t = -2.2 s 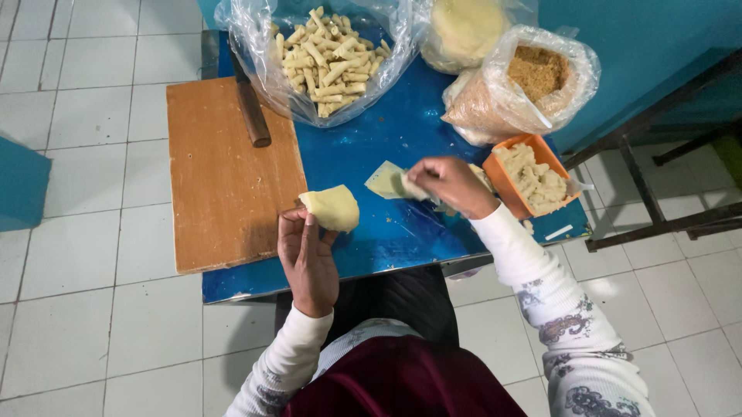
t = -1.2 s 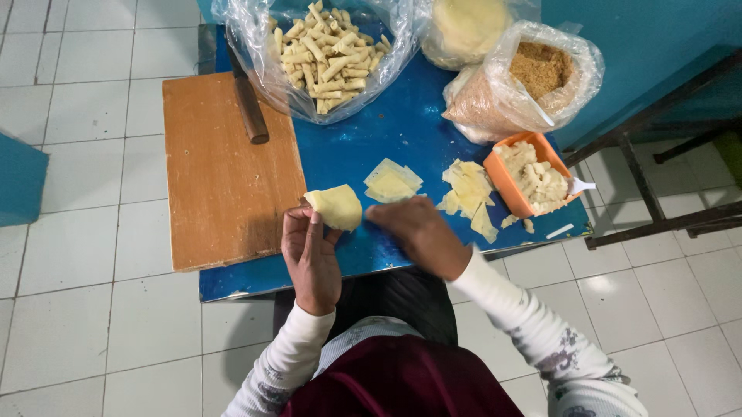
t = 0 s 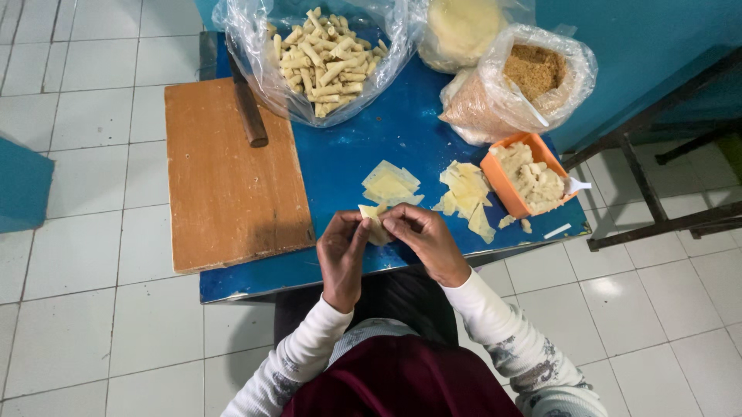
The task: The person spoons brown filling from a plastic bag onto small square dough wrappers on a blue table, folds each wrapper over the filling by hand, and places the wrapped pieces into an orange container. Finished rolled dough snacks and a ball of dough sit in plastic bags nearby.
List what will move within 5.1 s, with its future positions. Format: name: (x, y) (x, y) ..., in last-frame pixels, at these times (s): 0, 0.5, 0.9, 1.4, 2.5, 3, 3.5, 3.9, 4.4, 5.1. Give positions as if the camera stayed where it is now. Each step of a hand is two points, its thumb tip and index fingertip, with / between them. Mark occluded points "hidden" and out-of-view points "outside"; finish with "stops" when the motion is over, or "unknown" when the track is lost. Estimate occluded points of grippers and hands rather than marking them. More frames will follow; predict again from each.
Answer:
stack of yellow dough wrappers: (373, 222) (365, 223) (336, 216) (334, 215) (350, 222) (353, 220) (392, 224) (399, 220) stops
thin yellow dough wrapper: hidden (384, 223) (420, 179) (390, 196) (382, 200) hidden hidden hidden hidden hidden
left hand: (369, 221)/(369, 220) (355, 220)/(360, 220) (315, 218)/(320, 218) (316, 218)/(318, 219) (337, 222)/(325, 216) (337, 221)/(328, 217) (375, 222)/(369, 203) (376, 221)/(369, 196) stops
right hand: (387, 222)/(381, 224) (395, 215)/(393, 218) (427, 186)/(429, 183) (383, 221)/(381, 210) (403, 205)/(401, 196) (391, 229)/(387, 211) (406, 215)/(413, 211) (447, 203)/(445, 191) (514, 206)/(524, 196) (515, 216)/(543, 201)

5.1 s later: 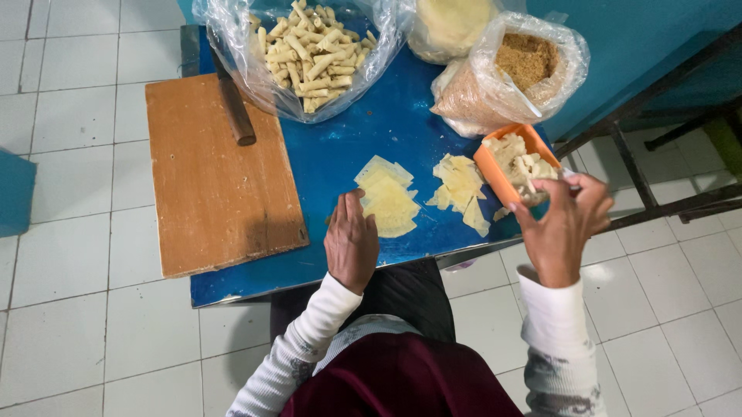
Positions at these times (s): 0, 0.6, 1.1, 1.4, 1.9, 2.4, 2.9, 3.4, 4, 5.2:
left hand: (369, 217)/(360, 192) (367, 219)/(357, 191) (370, 221)/(367, 199) (365, 235)/(373, 206) (365, 237)/(374, 208) (374, 226)/(375, 214) (376, 226)/(374, 217) stops
right hand: (509, 207)/(537, 191) (535, 230)/(546, 220) (481, 231)/(490, 219) (417, 217)/(392, 199) (427, 216)/(383, 204) (425, 197)/(387, 180) (427, 184)/(390, 164) (421, 181)/(377, 170) (498, 184)/(464, 151) (405, 171)/(370, 153)

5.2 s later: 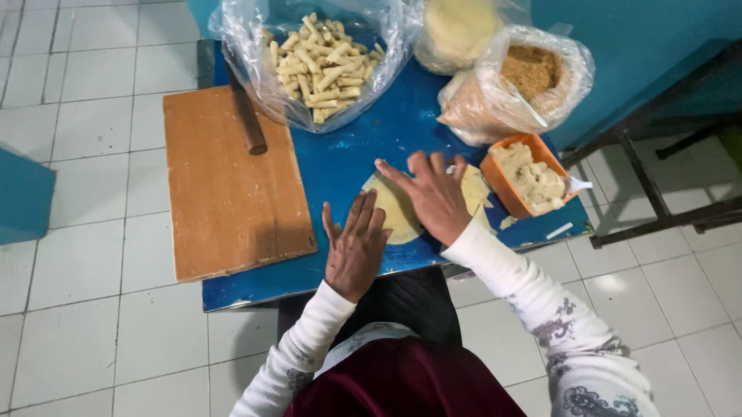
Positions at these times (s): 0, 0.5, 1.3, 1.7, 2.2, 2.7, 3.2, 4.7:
white plastic spoon: (530, 110) (530, 110) (530, 110) (530, 110) (530, 110) (551, 83) (550, 101) (411, 222)
left hand: (387, 230)/(378, 219) (383, 228)/(377, 220) (377, 229)/(374, 216) (377, 231)/(371, 214) (373, 236)/(359, 228) (367, 231)/(365, 231) (370, 233)/(364, 234) (372, 228)/(366, 209)
right hand: (412, 180)/(378, 162) (422, 213)/(391, 193) (485, 213)/(447, 188) (550, 255)/(548, 200) (546, 124)/(552, 109) (584, 100)/(581, 95) (580, 114)/(579, 108) (440, 229)/(435, 220)

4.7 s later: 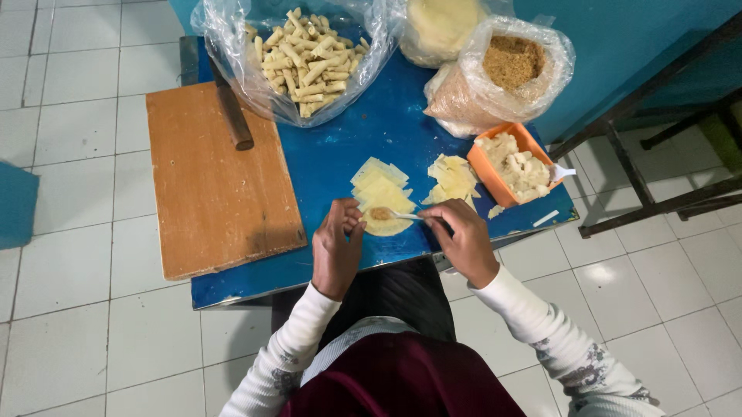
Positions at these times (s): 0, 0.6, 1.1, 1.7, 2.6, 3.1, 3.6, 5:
white plastic spoon: (401, 215) (412, 216) (545, 59) (522, 84) stops
left hand: (363, 223)/(356, 204) (371, 222)/(366, 202) (373, 237)/(375, 211) (366, 225)/(373, 216) (373, 213)/(375, 211) (381, 219)/(375, 217) (373, 210)/(374, 209) (380, 239)/(380, 220)
right hand: (430, 222)/(425, 213) (446, 223)/(443, 215) (576, 52)/(568, 48) (407, 245)/(412, 228) (392, 213)/(394, 208) (387, 224)/(389, 215) (386, 218)/(388, 208) (433, 31)/outside

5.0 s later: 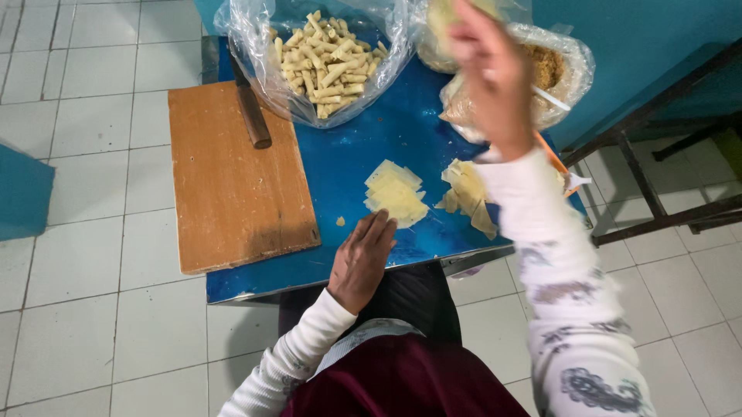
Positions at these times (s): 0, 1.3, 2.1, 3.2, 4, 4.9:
white plastic spoon: (545, 96) (552, 92) (411, 208) (550, 89) stops
left hand: (390, 242)/(391, 222) (373, 214)/(368, 215) (377, 216)/(369, 202) (384, 234)/(388, 206) (377, 237)/(383, 213) (377, 241)/(381, 213)
right hand: (454, 37)/outside (576, 102)/(572, 95) (441, 206)/(441, 202) (470, 177)/(462, 166) (422, 214)/(425, 207) (416, 209)/(392, 192)

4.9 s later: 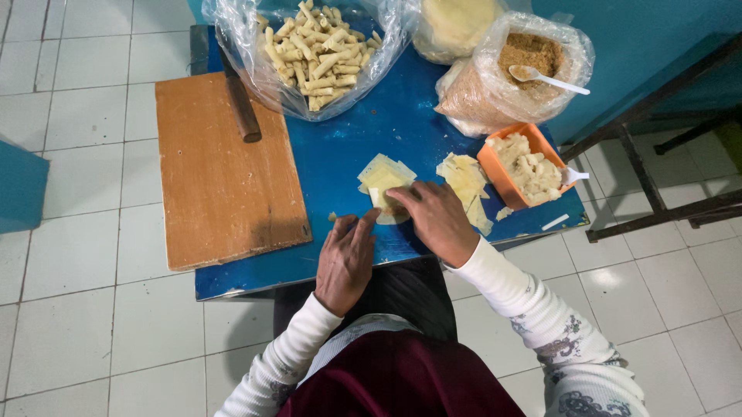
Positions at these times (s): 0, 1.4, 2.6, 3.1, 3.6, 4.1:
left hand: (371, 237)/(376, 207) (391, 228)/(388, 206) (387, 194)/(386, 199) (383, 208)/(393, 191) (384, 209)/(394, 195) (365, 231)/(382, 213)
right hand: (412, 204)/(387, 186) (407, 204)/(411, 200) (399, 208)/(400, 199) (393, 198)/(402, 192) (393, 197)/(395, 190) (402, 208)/(389, 197)

